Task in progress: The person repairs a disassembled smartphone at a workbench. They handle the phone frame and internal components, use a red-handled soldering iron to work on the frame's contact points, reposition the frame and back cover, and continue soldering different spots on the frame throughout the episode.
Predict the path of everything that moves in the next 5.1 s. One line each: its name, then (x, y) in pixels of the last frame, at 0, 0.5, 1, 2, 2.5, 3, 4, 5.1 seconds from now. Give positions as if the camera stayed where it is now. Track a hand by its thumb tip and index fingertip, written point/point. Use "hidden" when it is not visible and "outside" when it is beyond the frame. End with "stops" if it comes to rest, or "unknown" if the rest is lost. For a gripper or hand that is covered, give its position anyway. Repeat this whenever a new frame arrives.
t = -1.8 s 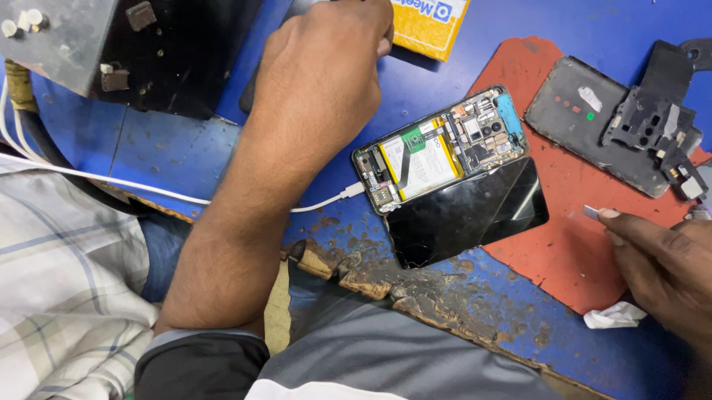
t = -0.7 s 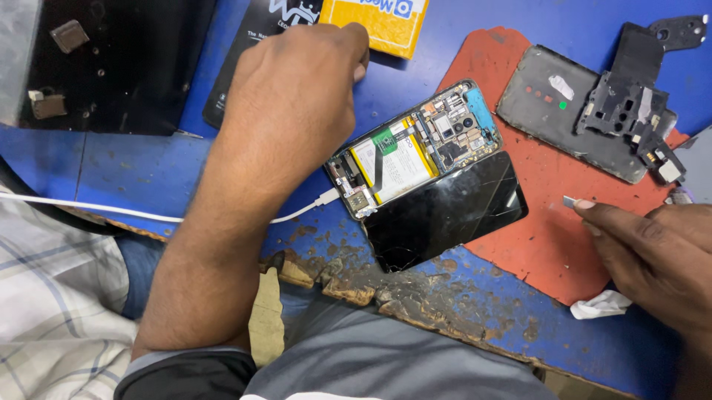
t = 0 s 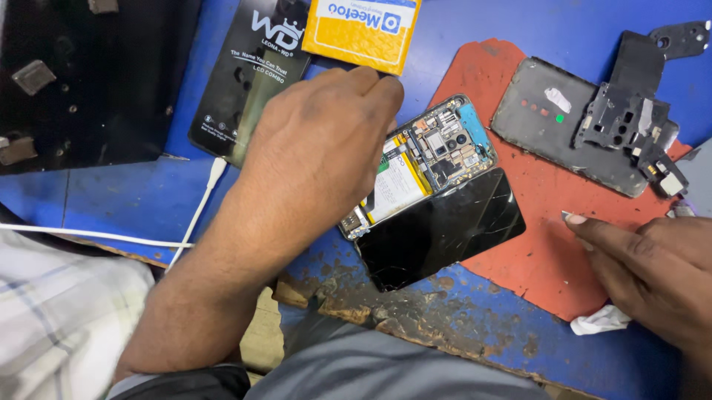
left hand: (377, 127)/(378, 116) (412, 146)/(402, 146) (408, 152)/(429, 124) (421, 185)/(465, 155) (427, 168)/(469, 144) (382, 180)/(386, 172) (387, 142)/(398, 137) (402, 151)/(403, 151)
right hand: (589, 236)/(579, 213) (595, 246)/(577, 220) (594, 243)/(581, 217) (598, 246)/(580, 223) (600, 253)/(584, 227) (599, 259)/(585, 229) (589, 268)/(580, 225) (594, 261)/(586, 225)

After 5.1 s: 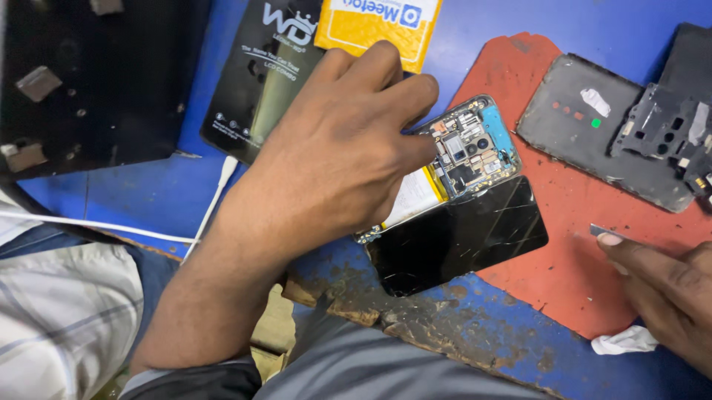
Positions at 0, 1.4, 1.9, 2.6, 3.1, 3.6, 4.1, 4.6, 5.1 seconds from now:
thin metal blade: (603, 232) (618, 237) (619, 239) (624, 234) (625, 248) stops
left hand: (415, 160)/(417, 159) (406, 171)/(409, 165) (401, 168)/(404, 168) (309, 105)/(334, 110) (329, 278)/(346, 262) (346, 264)/(365, 243) (365, 243)/(357, 228) (361, 238)/(374, 180) (364, 238)/(378, 171)
right hand: (623, 275)/(617, 237) (620, 272)/(610, 247) (622, 272)/(612, 244) (617, 268)/(609, 242) (607, 273)/(602, 256) (606, 266)/(600, 247) (608, 268)/(600, 249) (608, 273)/(595, 251) (596, 274)/(587, 247)

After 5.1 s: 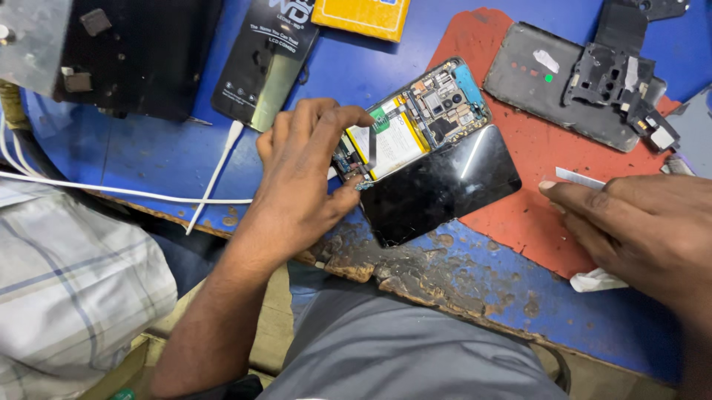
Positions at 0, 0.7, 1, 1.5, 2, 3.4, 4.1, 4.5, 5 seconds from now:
opened smartphone with battery and attached cracked screen: (425, 151) (425, 151) (425, 151) (425, 151) (425, 151) (425, 151) (418, 152) (423, 154) (420, 171)
thin metal blade: (582, 179) (584, 181) (581, 180) (579, 181) (580, 184) hidden hidden hidden (579, 220)
white charging cable: (178, 199) (178, 199) (178, 199) (178, 199) (178, 199) (178, 199) (164, 207) (167, 210) (149, 219)
left hand: (358, 188)/(367, 117) (357, 181)/(365, 117) (359, 190)/(369, 122) (355, 187)/(364, 125) (355, 186)/(364, 123) (314, 204)/(299, 178) (331, 189)/(321, 174) (329, 191)/(321, 183) (321, 192)/(312, 186)
right hand: (565, 209)/(553, 181) (567, 205)/(554, 182) (566, 205)/(552, 182) (564, 206)/(550, 181) (564, 204)/(551, 183) (554, 198)/(553, 189) (481, 126)/(483, 80) (477, 122)/(498, 62) (459, 138)/(473, 82)

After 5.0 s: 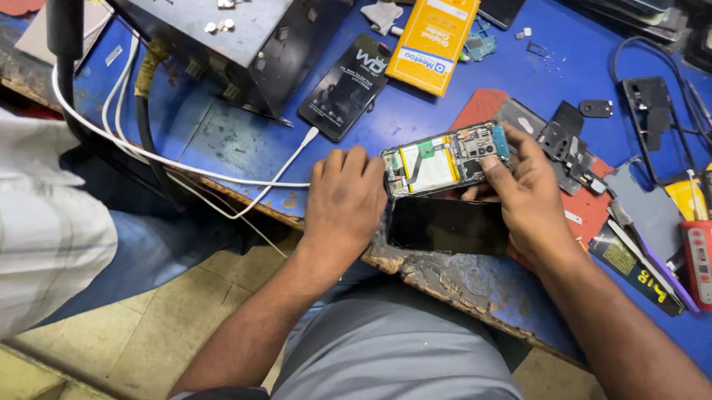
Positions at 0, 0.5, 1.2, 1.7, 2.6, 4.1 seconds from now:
opened smartphone with battery and attached cracked screen: (447, 187) (441, 166) (305, 159) (186, 156) hidden hidden
left hand: (379, 185)/(376, 177) (406, 204)/(378, 131) (242, 195)/(228, 151) (104, 204)/(93, 168) (351, 291)/(352, 264) (613, 101)/(677, 101)
right hand: (484, 160)/(493, 128) (495, 136)/(497, 105) (359, 173)/(351, 89) (313, 132)/(301, 66) (620, 230)/(616, 218) outside

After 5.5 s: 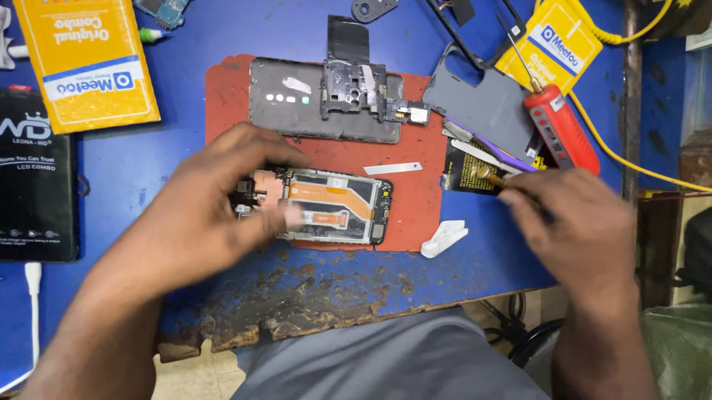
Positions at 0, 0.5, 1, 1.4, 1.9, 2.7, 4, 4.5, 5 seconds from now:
thin metal blade: (394, 168) (394, 168) (394, 168) (394, 168) (394, 168) (394, 168) (394, 168) (395, 168) (408, 226)
phone frame with orange flex cables: (311, 207) (320, 211) (327, 207) stops
red-handled soldering tool: (560, 131) (559, 116) (616, 106) (429, 244) (392, 254) (372, 268) (346, 291) (311, 342) (325, 353)
left hand: (293, 220)/(300, 168) (281, 252)/(310, 167) (286, 252)/(308, 158) (300, 223)/(316, 193) (292, 224)/(279, 211) (281, 235)/(275, 217) (300, 259)/(326, 259) (311, 290)/(335, 296) (343, 291)/(364, 297)
right hand: (516, 189)/(526, 179) (553, 143)/(569, 118) (553, 163)/(579, 128) (400, 277)/(400, 209) (364, 288)/(364, 222) (349, 296)/(342, 232) (347, 327)/(359, 271) (415, 181)/(424, 172) (424, 235)/(443, 242)

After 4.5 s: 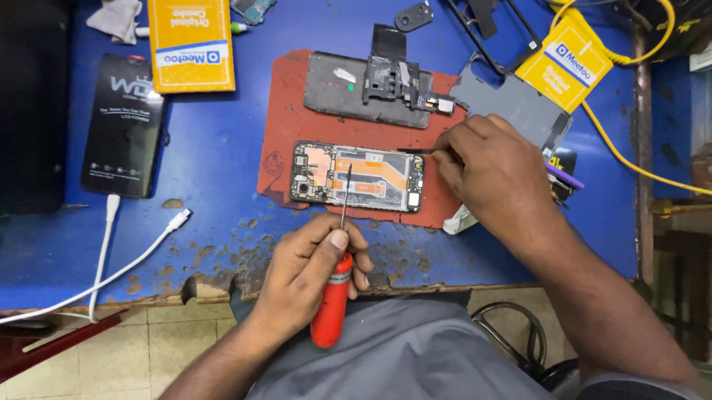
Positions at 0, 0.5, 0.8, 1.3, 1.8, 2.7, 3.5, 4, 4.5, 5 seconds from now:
thin metal blade: (421, 151) (430, 189) (446, 217) (383, 221) (390, 221) (396, 231) (398, 232) (434, 216) (466, 174) (433, 197)
red-handled soldering tool: (333, 294) (343, 307) (347, 311) (347, 314) (350, 332) (352, 331) (354, 334) (351, 327) (354, 329) (358, 327)
left hand: (340, 238)/(359, 250) (369, 239)/(385, 252) (377, 240)/(391, 254) (377, 244)/(390, 258) (384, 253)/(389, 267) (377, 255)/(383, 265) (380, 258)/(391, 272) (375, 255)/(384, 268) (379, 258)/(381, 268) (385, 256)/(383, 265)
right hand: (438, 159)/(446, 151) (444, 191)/(460, 193) (410, 219)/(415, 210) (410, 227)/(408, 214) (419, 221)/(407, 215) (425, 245)/(410, 230) (428, 237)/(418, 231) (457, 222)/(451, 215) (490, 183)/(477, 179) (459, 199)/(448, 195)

